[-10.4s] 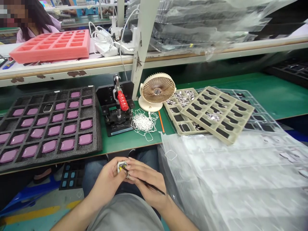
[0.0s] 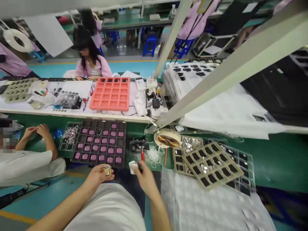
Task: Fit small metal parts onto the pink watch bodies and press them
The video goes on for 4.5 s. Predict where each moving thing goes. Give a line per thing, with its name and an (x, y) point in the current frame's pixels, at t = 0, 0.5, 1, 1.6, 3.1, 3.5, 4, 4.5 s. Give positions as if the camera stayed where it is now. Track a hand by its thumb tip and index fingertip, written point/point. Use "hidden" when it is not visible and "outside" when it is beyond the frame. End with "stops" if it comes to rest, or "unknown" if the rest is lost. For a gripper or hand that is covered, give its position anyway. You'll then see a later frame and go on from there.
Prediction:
white watch body: (107, 171) (121, 183) (136, 180) (138, 187) (136, 194) (135, 189) (134, 183) (134, 186)
white watch back cover: (133, 167) (146, 166) (155, 170) (142, 184) (140, 192) (141, 188) (136, 185) (135, 186)
black tweezers: (140, 168) (149, 168) (159, 173) (146, 187) (146, 190) (149, 191) (141, 179) (140, 197)
left hand: (113, 170)/(112, 169) (125, 182)/(123, 184) (139, 181)/(138, 182) (141, 187)/(141, 184) (138, 195)/(140, 192) (137, 190)/(139, 187) (133, 185)/(134, 178) (134, 189)/(133, 182)
right hand: (136, 167)/(137, 169) (147, 162)/(147, 166) (155, 168)/(154, 170) (142, 183)/(141, 186) (142, 195)/(140, 187) (143, 191)/(142, 185) (136, 189)/(136, 186) (135, 191)/(135, 188)

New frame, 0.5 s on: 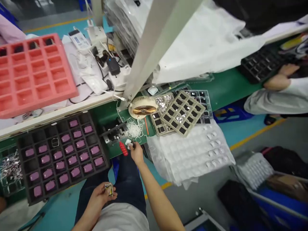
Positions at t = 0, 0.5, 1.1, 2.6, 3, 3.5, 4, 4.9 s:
white watch body: (109, 189) (126, 167) (130, 172) (130, 182) (128, 179) (124, 173) (125, 177) (126, 177)
white watch back cover: (130, 146) (139, 146) (133, 165) (133, 176) (133, 172) (127, 174) stops
black tweezers: (134, 146) (144, 147) (138, 165) (138, 170) (141, 169) (129, 165) (135, 184) (135, 183)
left hand: (112, 187)/(113, 186) (129, 166)/(128, 166) (133, 170)/(132, 166) (133, 182)/(134, 177) (130, 178)/(131, 172) (125, 176)/(123, 166) (126, 180)/(123, 173) (126, 177)/(127, 174)
right hand: (129, 143)/(131, 145) (139, 145)/(139, 145) (133, 165)/(133, 166) (137, 178)/(132, 170) (136, 175)/(134, 168) (128, 177)/(127, 175) (129, 179)/(127, 179) (130, 179)/(128, 178)

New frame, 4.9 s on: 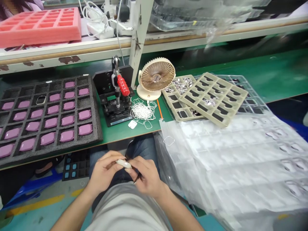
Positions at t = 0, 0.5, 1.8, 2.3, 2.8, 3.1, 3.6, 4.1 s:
white watch body: (123, 164) (130, 167) (124, 132) hidden hidden hidden hidden hidden
white watch back cover: (124, 162) (131, 165) (125, 131) hidden hidden hidden hidden hidden
black tweezers: (137, 177) (142, 156) hidden hidden hidden hidden (81, 3) (136, 86)
pink watch body: hidden hidden (119, 112) (142, 109) (86, 109) (74, 101) (56, 89) (56, 89)
red-handled press lever: (123, 86) (123, 86) (123, 86) (123, 86) (123, 86) (123, 86) (108, 25) (127, 69)
left hand: (123, 164)/(125, 159) (128, 166)/(132, 158) (121, 136)/(124, 130) (119, 118)/(124, 113) (124, 118)/(125, 110) unknown
right hand: (129, 168)/(127, 165) (134, 158)/(139, 168) (121, 114)/(118, 111) (151, 120)/(141, 111) (91, 114)/(78, 104) (41, 91)/(46, 84) (77, 12)/(89, 21) (121, 70)/(113, 57)

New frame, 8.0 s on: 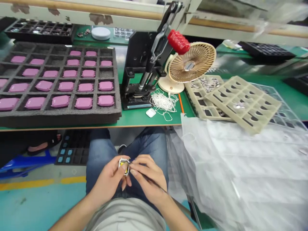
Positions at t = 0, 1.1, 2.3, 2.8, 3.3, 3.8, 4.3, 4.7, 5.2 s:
white watch body: (124, 167) (139, 160) (130, 151) (144, 153) (160, 171) (150, 160) (149, 162) (146, 158) (147, 159)
white watch back cover: (151, 112) (151, 112) (151, 113) (149, 140) (162, 161) (153, 161) (149, 162) (144, 157) (145, 157)
black tweezers: (149, 179) (166, 181) (158, 112) (161, 143) (183, 167) (176, 182) (171, 185) (160, 181) (158, 168)
left hand: (128, 162)/(130, 159) (147, 161)/(146, 151) (127, 146)/(131, 140) (146, 150)/(148, 142) (158, 167)/(163, 162) (149, 164)/(147, 151) (148, 168)/(146, 153) (146, 161)/(143, 149) (147, 160)/(142, 151)
right hand: (134, 170)/(130, 168) (148, 170)/(148, 166) (153, 111)/(157, 112) (153, 139)/(149, 134) (170, 166)/(164, 159) (155, 171)/(159, 164) (155, 172)/(158, 165) (151, 168)/(152, 161) (153, 163)/(152, 170)

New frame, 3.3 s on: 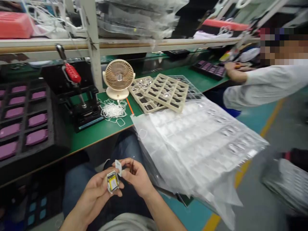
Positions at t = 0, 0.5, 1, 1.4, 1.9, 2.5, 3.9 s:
white watch body: (113, 182) (102, 175) (102, 177) (101, 174) (102, 174) (99, 178) (97, 179)
white watch back cover: (118, 167) (107, 174) (105, 176) (103, 173) (104, 172) (100, 175) (99, 177)
black tweezers: (132, 166) (124, 185) (119, 192) (114, 192) (112, 179) (110, 165) hidden
left hand: (108, 179)/(117, 170) (102, 179)/(102, 165) (103, 184)/(101, 168) (101, 177)/(101, 164) (101, 176)/(100, 167) (97, 176)/(98, 171) (95, 178)/(98, 168)
right hand: (119, 172)/(118, 166) (108, 184)/(106, 176) (109, 184)/(104, 178) (108, 181)/(103, 175) (105, 177)/(109, 184) (98, 166)/(105, 180) (145, 84)/(148, 83)

